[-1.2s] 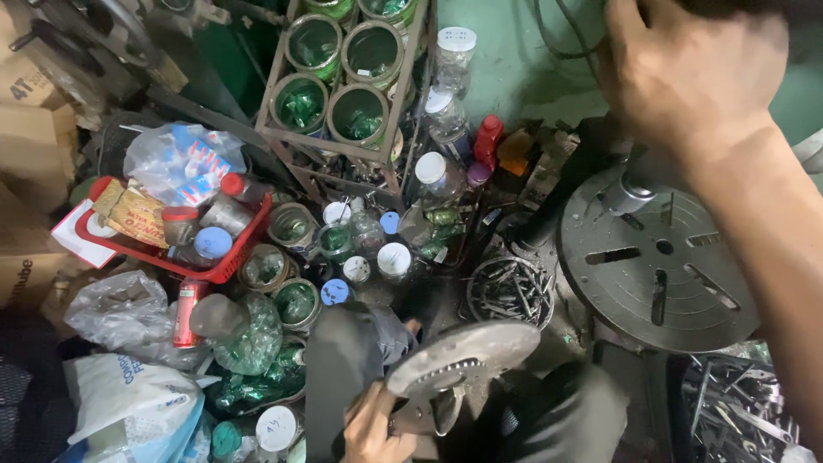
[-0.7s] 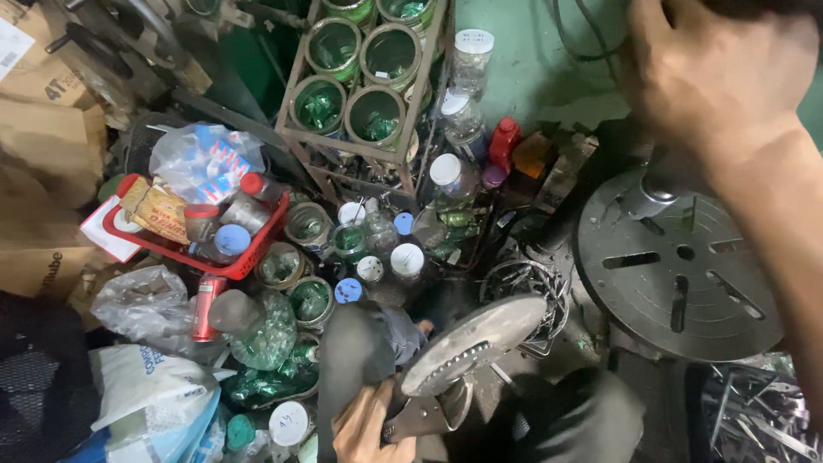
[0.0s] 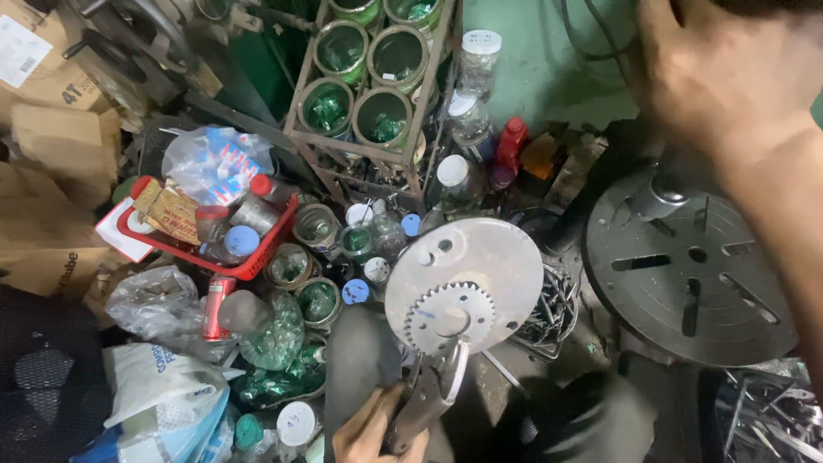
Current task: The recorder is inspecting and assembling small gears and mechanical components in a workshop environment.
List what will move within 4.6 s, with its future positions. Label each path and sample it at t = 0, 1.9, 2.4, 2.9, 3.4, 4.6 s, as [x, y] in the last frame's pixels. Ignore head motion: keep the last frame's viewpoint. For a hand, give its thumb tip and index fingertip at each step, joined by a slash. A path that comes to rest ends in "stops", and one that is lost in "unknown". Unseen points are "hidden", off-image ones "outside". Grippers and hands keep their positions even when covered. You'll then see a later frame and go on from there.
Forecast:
large round metal disc with hub: [464, 286] [471, 263] [463, 278] [470, 295] [491, 318] [510, 324]
small toothed gear: [450, 319] [457, 290] [451, 304] [463, 311] [482, 330] [504, 338]
metal locking pliers: [427, 396] [438, 374] [437, 379] [452, 383] [477, 412] [494, 427]
left hand: [414, 412]/[400, 383] [438, 439]/[425, 399] [436, 398]/[415, 375] [468, 418]/[458, 407] [485, 412]/[486, 413] [513, 433]/[502, 432]
right hand: [677, 47]/[662, 7] [665, 63]/[677, 33] [661, 60]/[674, 56] [613, 300]/[620, 293] outside outside

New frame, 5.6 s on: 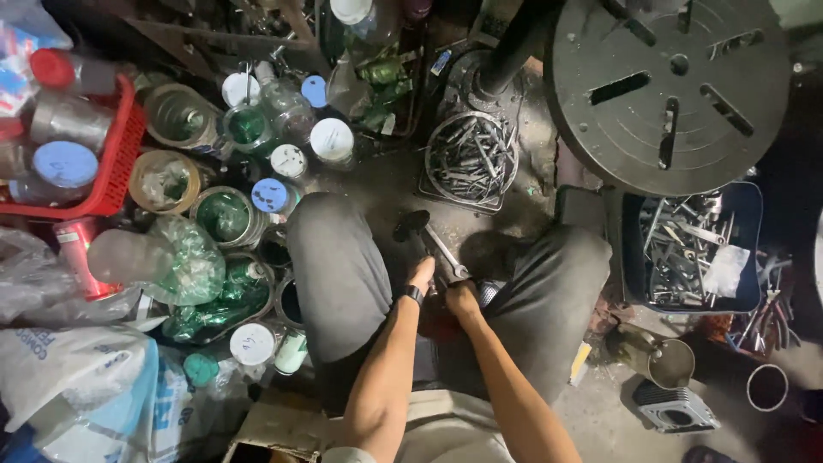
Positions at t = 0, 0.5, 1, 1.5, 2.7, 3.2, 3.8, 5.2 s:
large round metal disc with hub: [411, 226] [401, 182] [433, 237] [472, 305] [466, 318] [463, 322] [462, 324] [471, 340]
small toothed gear: [427, 205] [402, 193] [438, 264] [480, 337] [472, 348] [467, 350] [465, 352] [475, 366]
metal locking pliers: [445, 256] [428, 254] [488, 351] [512, 398] [512, 406] stops
left hand: [434, 255]/[437, 256] [451, 261]/[447, 264] [386, 339]/[347, 291] [465, 373]/[431, 290] [459, 378]/[448, 308] [453, 373]/[447, 310] [453, 370]/[446, 307] [448, 368]/[445, 314]
right hand: [441, 329]/[445, 325] [434, 327]/[450, 273] [495, 426]/[493, 360] [519, 445]/[523, 393] [528, 457]/[521, 382] [533, 460]/[520, 379] outside/[520, 384] [537, 458]/[520, 382]

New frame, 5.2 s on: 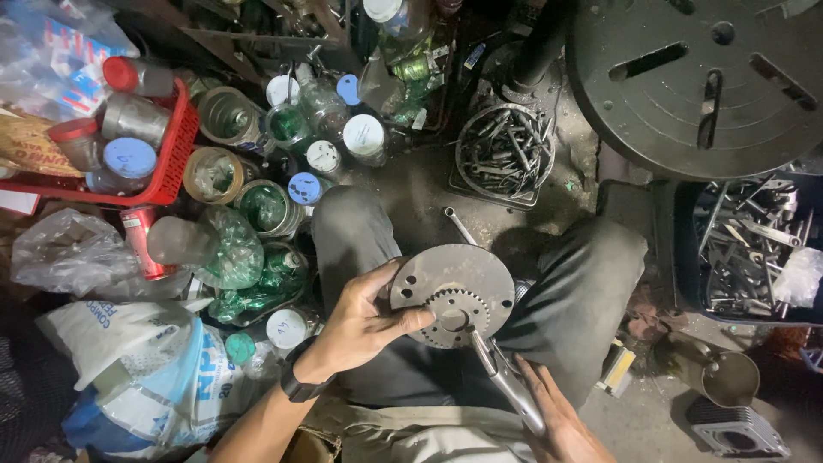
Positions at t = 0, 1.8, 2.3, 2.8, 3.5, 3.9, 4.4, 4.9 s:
large round metal disc with hub: [451, 295] [401, 254] [413, 266] [503, 411] [438, 365] [438, 327] [541, 423] [456, 391]
small toothed gear: [454, 318] [409, 277] [423, 287] hidden hidden hidden hidden hidden
metal locking pliers: [508, 383] hidden [557, 333] [538, 322] [521, 312] [554, 322] [749, 66] [762, 71]
left hand: [428, 317]/[430, 272] [387, 286]/[385, 246] [401, 301]/[398, 253] [458, 435]/[493, 445] [370, 350]/[367, 336] [396, 322]/[388, 313] [477, 420]/[472, 405] [381, 374]/[379, 362]

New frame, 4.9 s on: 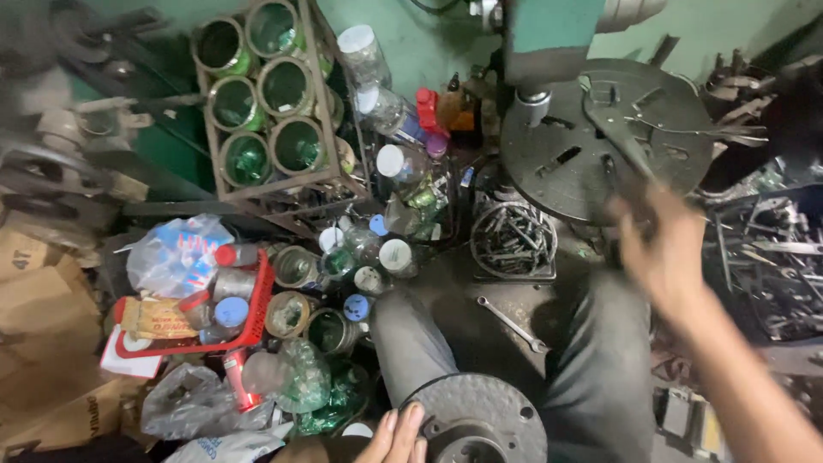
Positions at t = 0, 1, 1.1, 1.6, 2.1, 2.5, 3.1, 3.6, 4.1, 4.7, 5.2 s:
large round metal disc with hub: [473, 440] [491, 449] [475, 432] [452, 376] [453, 371] [454, 371] [454, 372] [454, 372] [453, 375] [458, 376] [482, 445]
left hand: [407, 434]/[403, 423] [421, 444]/[417, 427] [420, 439]/[419, 425] [436, 404]/[431, 377] [440, 398]/[438, 368] [442, 400]/[438, 372] [442, 401]/[438, 372] [444, 403]/[439, 369] [442, 405]/[437, 374] [444, 409]/[435, 372] [439, 440]/[441, 420]
right hand: [611, 217]/[624, 189] [501, 419]/[478, 383] [507, 408]/[490, 376] [488, 397]/[495, 384] [493, 393]/[498, 384] [493, 397]/[501, 383] [494, 400]/[500, 382] [493, 403]/[500, 382] [495, 409]/[503, 385] [498, 411]/[508, 389] [514, 389]/[514, 371]

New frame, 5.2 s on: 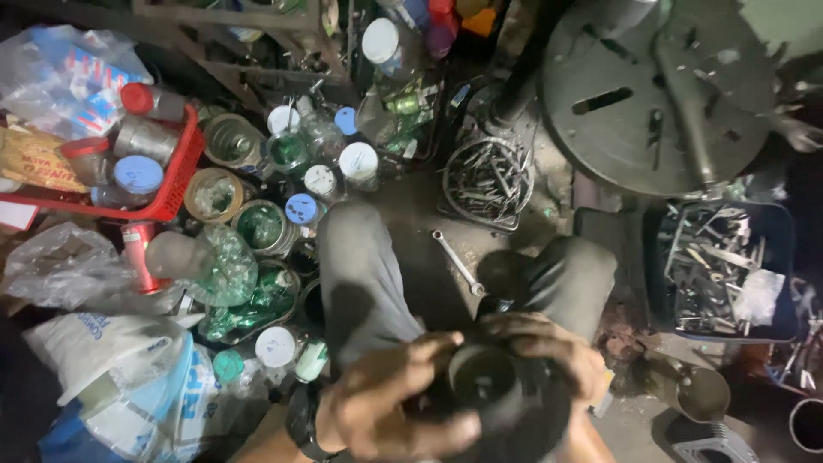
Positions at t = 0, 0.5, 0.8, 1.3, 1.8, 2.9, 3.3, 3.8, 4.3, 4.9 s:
large round metal disc with hub: [486, 399] outside outside outside [510, 455] [451, 361] [442, 329] [443, 322] [442, 321] [448, 319]
small toothed gear: hidden hidden hidden hidden hidden [471, 375] [453, 355] [456, 346] stops
left hand: [447, 389]/[459, 371] [455, 448]/[469, 440] outside/[465, 451] outside outside/[452, 448] [423, 406]/[427, 373] [411, 358]/[410, 320] [418, 346]/[421, 319] [417, 345]/[420, 322] [425, 344]/[420, 325]
right hand: [518, 345]/[523, 327] [566, 410]/[582, 408] [579, 427]/[603, 432] [549, 410]/[576, 419] [536, 390]/[554, 393] [504, 398]/[514, 367] [483, 364]/[482, 348] [484, 359]/[480, 339] [480, 358]/[477, 335] [485, 358]/[486, 341]

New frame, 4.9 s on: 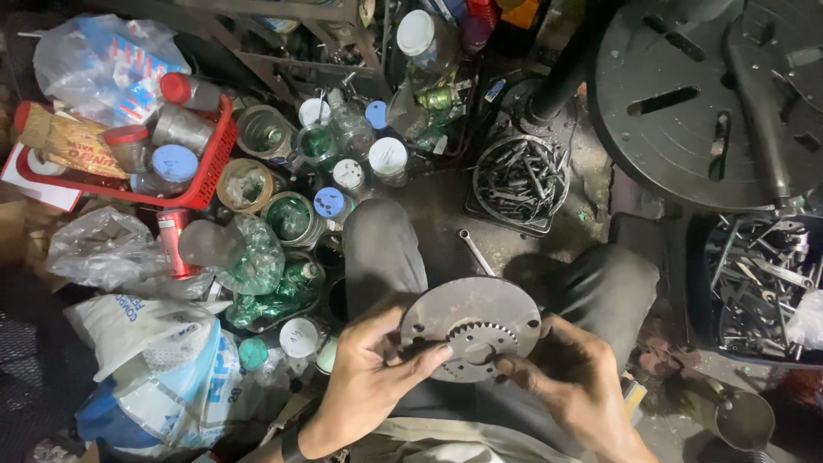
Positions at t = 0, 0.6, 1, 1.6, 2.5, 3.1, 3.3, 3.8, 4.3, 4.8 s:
large round metal disc with hub: [469, 328] [481, 319] [545, 451] outside [393, 393] [468, 352] [466, 345] [459, 348] [466, 343] [466, 353]
small toothed gear: [478, 351] [484, 333] hidden hidden [417, 398] [488, 363] [490, 342] [575, 340] [548, 348] [487, 361]
left hand: [444, 355]/[440, 334] [451, 345]/[432, 322] outside outside [393, 449]/[371, 422] [443, 363]/[452, 344] [449, 366]/[451, 351] [432, 362]/[438, 344] [455, 371]/[453, 339] [467, 387]/[466, 369]
right hand: [506, 372]/[508, 354] [520, 344]/[523, 332] [597, 414]/[615, 393] [552, 438]/outside [460, 385]/[459, 366] [512, 368]/[527, 339] [501, 364]/[524, 336] [565, 357]/[564, 347] [575, 362]/[574, 354] [512, 362]/[531, 347]

